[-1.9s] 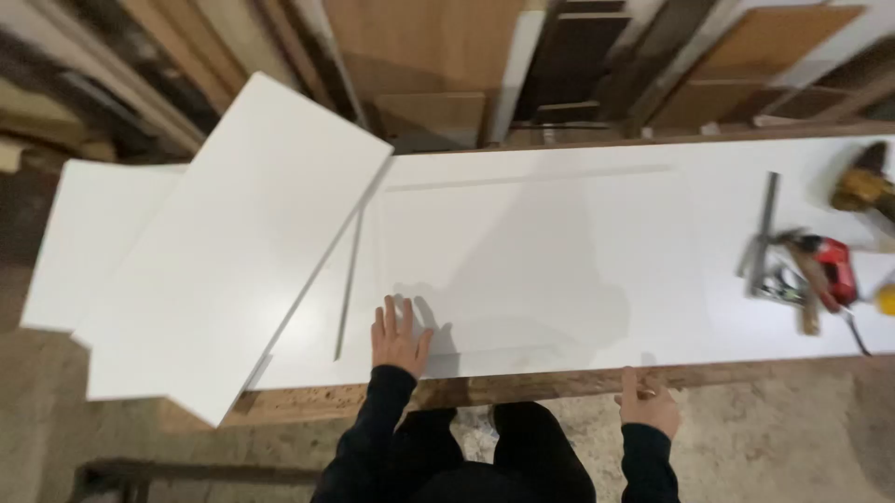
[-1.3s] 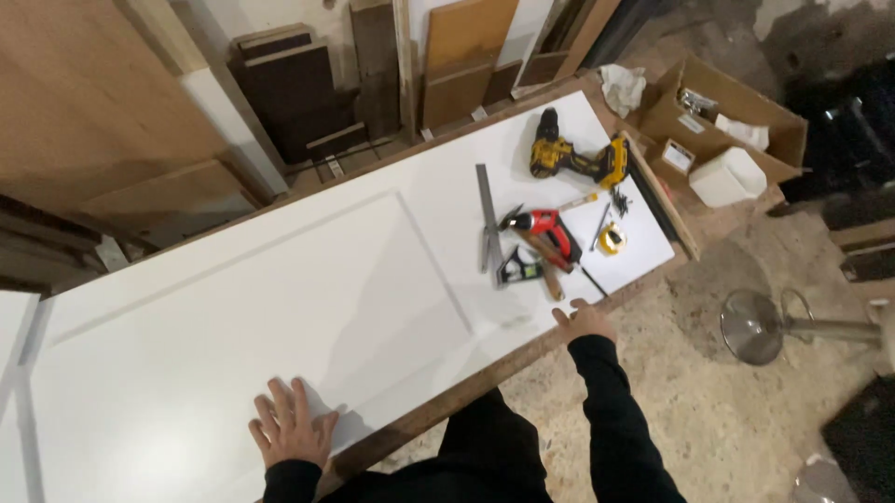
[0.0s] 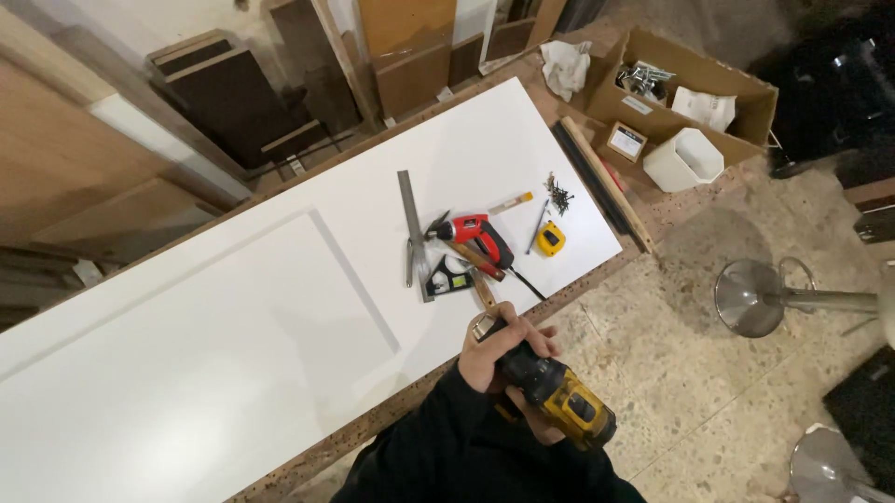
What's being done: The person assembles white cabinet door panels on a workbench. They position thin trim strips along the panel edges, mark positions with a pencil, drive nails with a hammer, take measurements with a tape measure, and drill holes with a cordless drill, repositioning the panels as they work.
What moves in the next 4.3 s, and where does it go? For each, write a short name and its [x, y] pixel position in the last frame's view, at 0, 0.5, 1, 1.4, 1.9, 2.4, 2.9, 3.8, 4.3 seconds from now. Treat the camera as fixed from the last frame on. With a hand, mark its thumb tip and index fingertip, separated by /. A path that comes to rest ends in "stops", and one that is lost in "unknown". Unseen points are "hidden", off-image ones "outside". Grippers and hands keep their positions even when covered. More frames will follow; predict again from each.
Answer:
yellow and black cordless drill: [559, 398] [620, 339] [643, 240] [541, 171] [563, 164] stops
clear bit case with yellow cap: [512, 203] [503, 208] [492, 209] [518, 269] [519, 277] [475, 284] [472, 297] [455, 297] [444, 297]
left hand: [521, 322]/[512, 329] [525, 204]/[522, 213] [501, 214]/[497, 207] [523, 284]/[515, 268] [507, 304]/[511, 281] [477, 312]/[468, 296] [466, 315]/[468, 304] [399, 273]/[409, 278] [375, 284]/[384, 278]
right hand: [518, 389]/[539, 372] [588, 350]/[589, 335] [612, 258]/[614, 251] [518, 183]/[521, 171] [561, 265]/[548, 278] [476, 281]/[484, 308] [479, 290]/[479, 322] [444, 333]/[459, 340] [452, 313]/[446, 334]

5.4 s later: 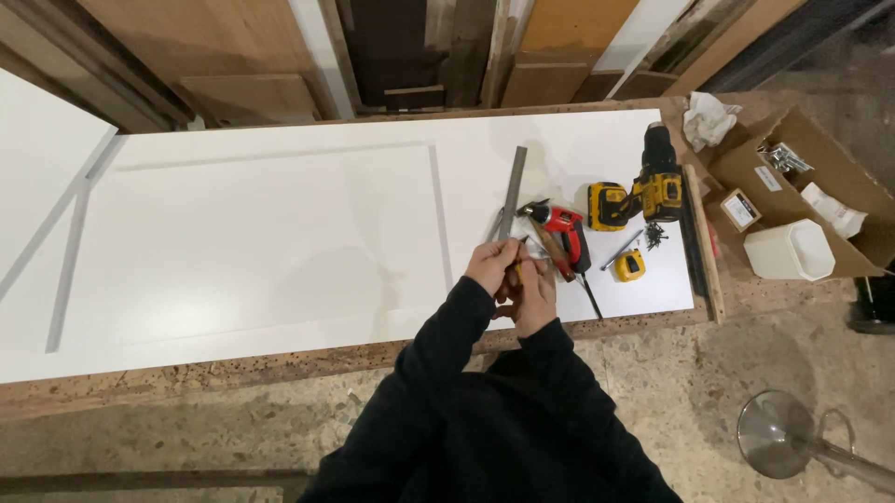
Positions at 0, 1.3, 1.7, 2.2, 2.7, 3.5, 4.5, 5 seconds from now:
yellow and black cordless drill: [654, 191] [654, 191] [654, 191] [654, 191] [654, 191] [719, 274] [605, 350] [591, 357]
clear bit case with yellow cap: [517, 268] [583, 221] [607, 202] [636, 193] [637, 244] hidden [661, 303] [661, 303]
drill bit with orange countersink collar: hidden hidden hidden hidden [548, 241] [636, 160] [524, 254] [494, 271]
left hand: [514, 241]/[524, 259] [521, 249]/[521, 243] [542, 239]/[539, 235] [575, 235]/[573, 221] [551, 227]/[539, 233] [631, 155]/[657, 154] [525, 262]/[555, 272] [495, 273]/[527, 291]
right hand: [530, 262]/[511, 270] [572, 242]/[575, 228] [587, 231]/[584, 215] [607, 223]/[606, 207] [641, 254]/[633, 256] [652, 283]/[647, 239] [630, 378]/[617, 360] [597, 280]/[590, 291]

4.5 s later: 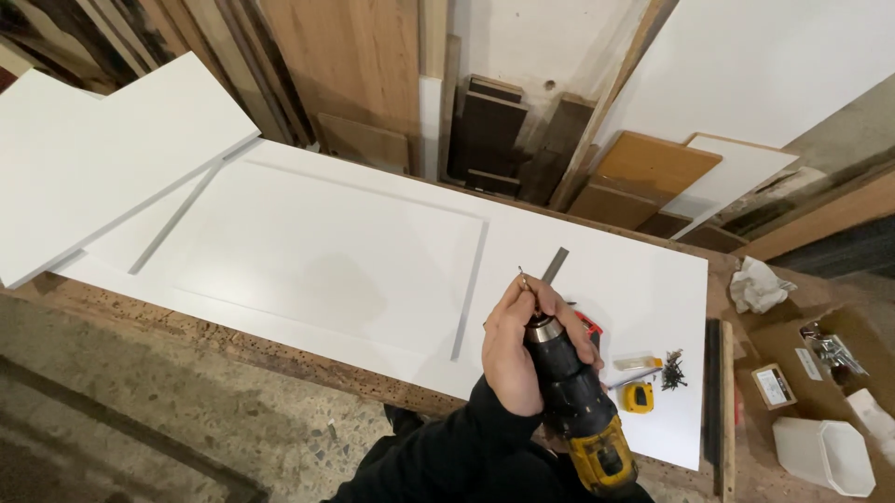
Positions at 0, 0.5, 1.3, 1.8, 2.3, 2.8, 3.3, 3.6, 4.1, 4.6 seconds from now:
yellow and black cordless drill: [587, 422] [572, 427] [570, 440] [574, 440] [567, 435] [549, 430] [586, 412] [557, 455] [561, 417] [522, 353]
drill bit with orange countersink collar: [527, 286] [500, 290] [508, 295] [517, 302] [508, 311] [502, 309] [509, 296] [500, 305] [485, 318] [473, 330]
left hand: [526, 292]/[547, 308] [500, 291]/[521, 314] [504, 302]/[532, 331] [509, 310]/[542, 340] [557, 339]/[558, 328] [552, 349]/[562, 330] [494, 381]/[441, 292] [491, 392]/[487, 387] [497, 333]/[487, 349] [389, 327]/[391, 316]
right hand: [603, 455]/[597, 436] [600, 357]/[591, 365] [591, 367]/[578, 354] [594, 340]/[570, 345] [581, 364]/[575, 376] [546, 368]/[552, 365] [574, 387]/[574, 363] [543, 420]/[532, 393] [533, 420]/[533, 407] [510, 386]/[517, 369]

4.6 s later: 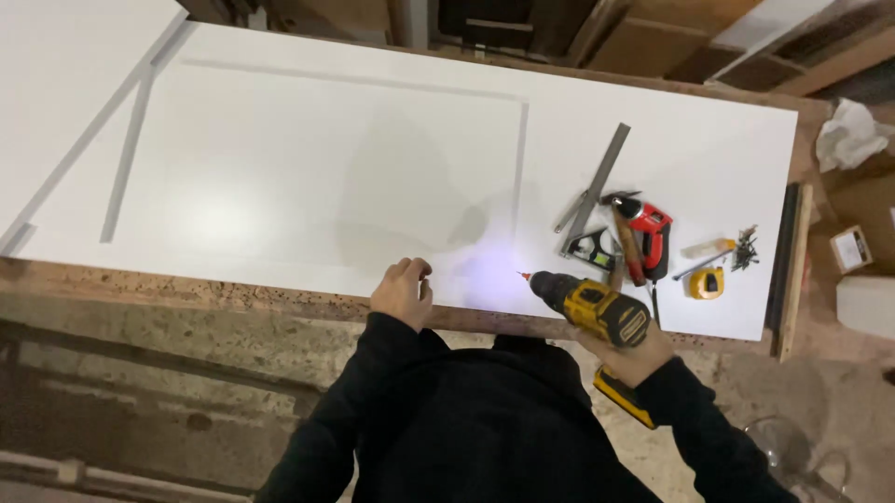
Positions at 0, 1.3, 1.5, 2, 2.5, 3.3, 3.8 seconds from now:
yellow and black cordless drill: [601, 312] [525, 246] [526, 239] [519, 235] [517, 234] [555, 298] [592, 285]
drill bit with orange countersink collar: [526, 277] hidden hidden hidden hidden [563, 227] hidden
left hand: [428, 283]/[428, 271] [465, 247]/[507, 243] [463, 250]/[508, 238] [462, 251]/[505, 239] [460, 249]/[503, 239] [478, 266]/[508, 240] [573, 213]/[586, 204]
right hand: [579, 338]/[582, 315] [529, 280]/[536, 275] [529, 275]/[535, 269] [526, 271]/[533, 269] [524, 273]/[530, 268] [567, 319]/[577, 281] [602, 300]/[602, 267]

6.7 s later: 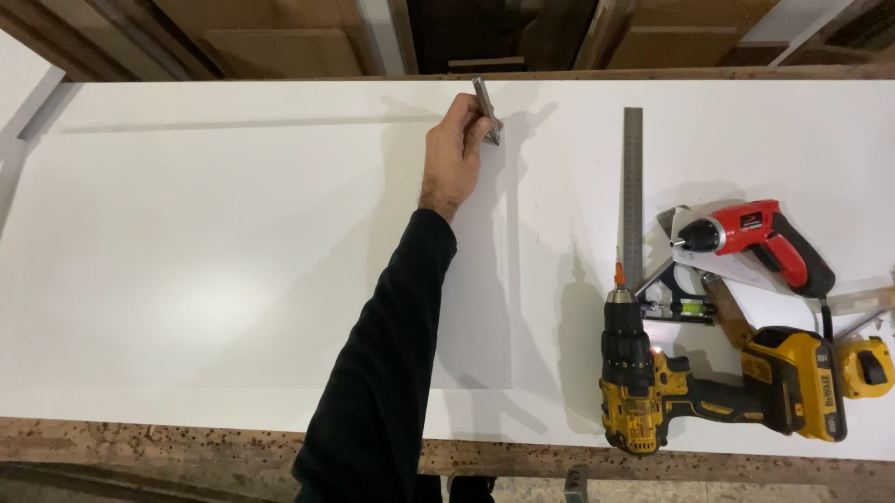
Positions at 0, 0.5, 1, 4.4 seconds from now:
metal center punch: [485, 109] [487, 113] [490, 117] [483, 244]
left hand: [484, 118]/[488, 116] [486, 121]/[487, 121] [488, 129]/[488, 122] [480, 252]/[482, 247]

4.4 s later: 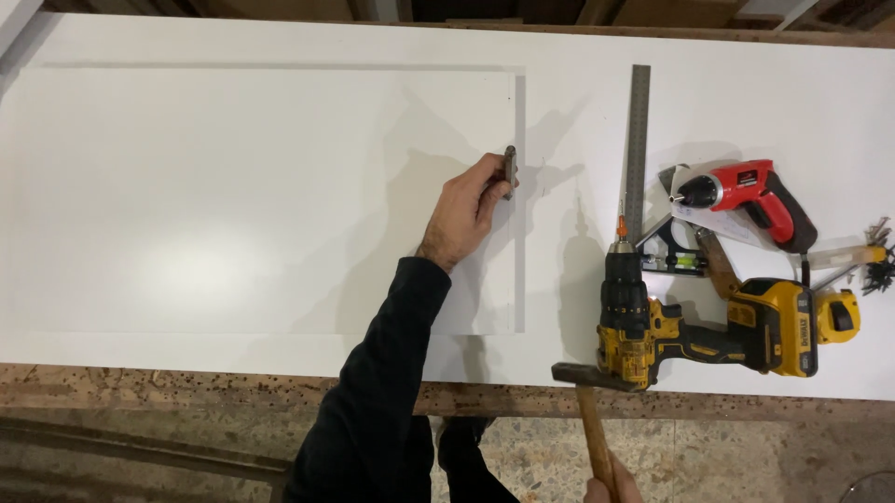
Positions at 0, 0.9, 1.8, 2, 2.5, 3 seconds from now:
wooden-handled hammer: hidden [619, 246] [620, 404] [614, 402] [607, 400] [570, 368]
metal center punch: [509, 170] [518, 188] [502, 283] [503, 285] [501, 282] [506, 295]
left hand: [504, 180]/[506, 175] [507, 198]/[515, 183] [497, 296]/[494, 289] [497, 299]/[496, 289] [495, 297]/[494, 289] [497, 307]/[502, 291]

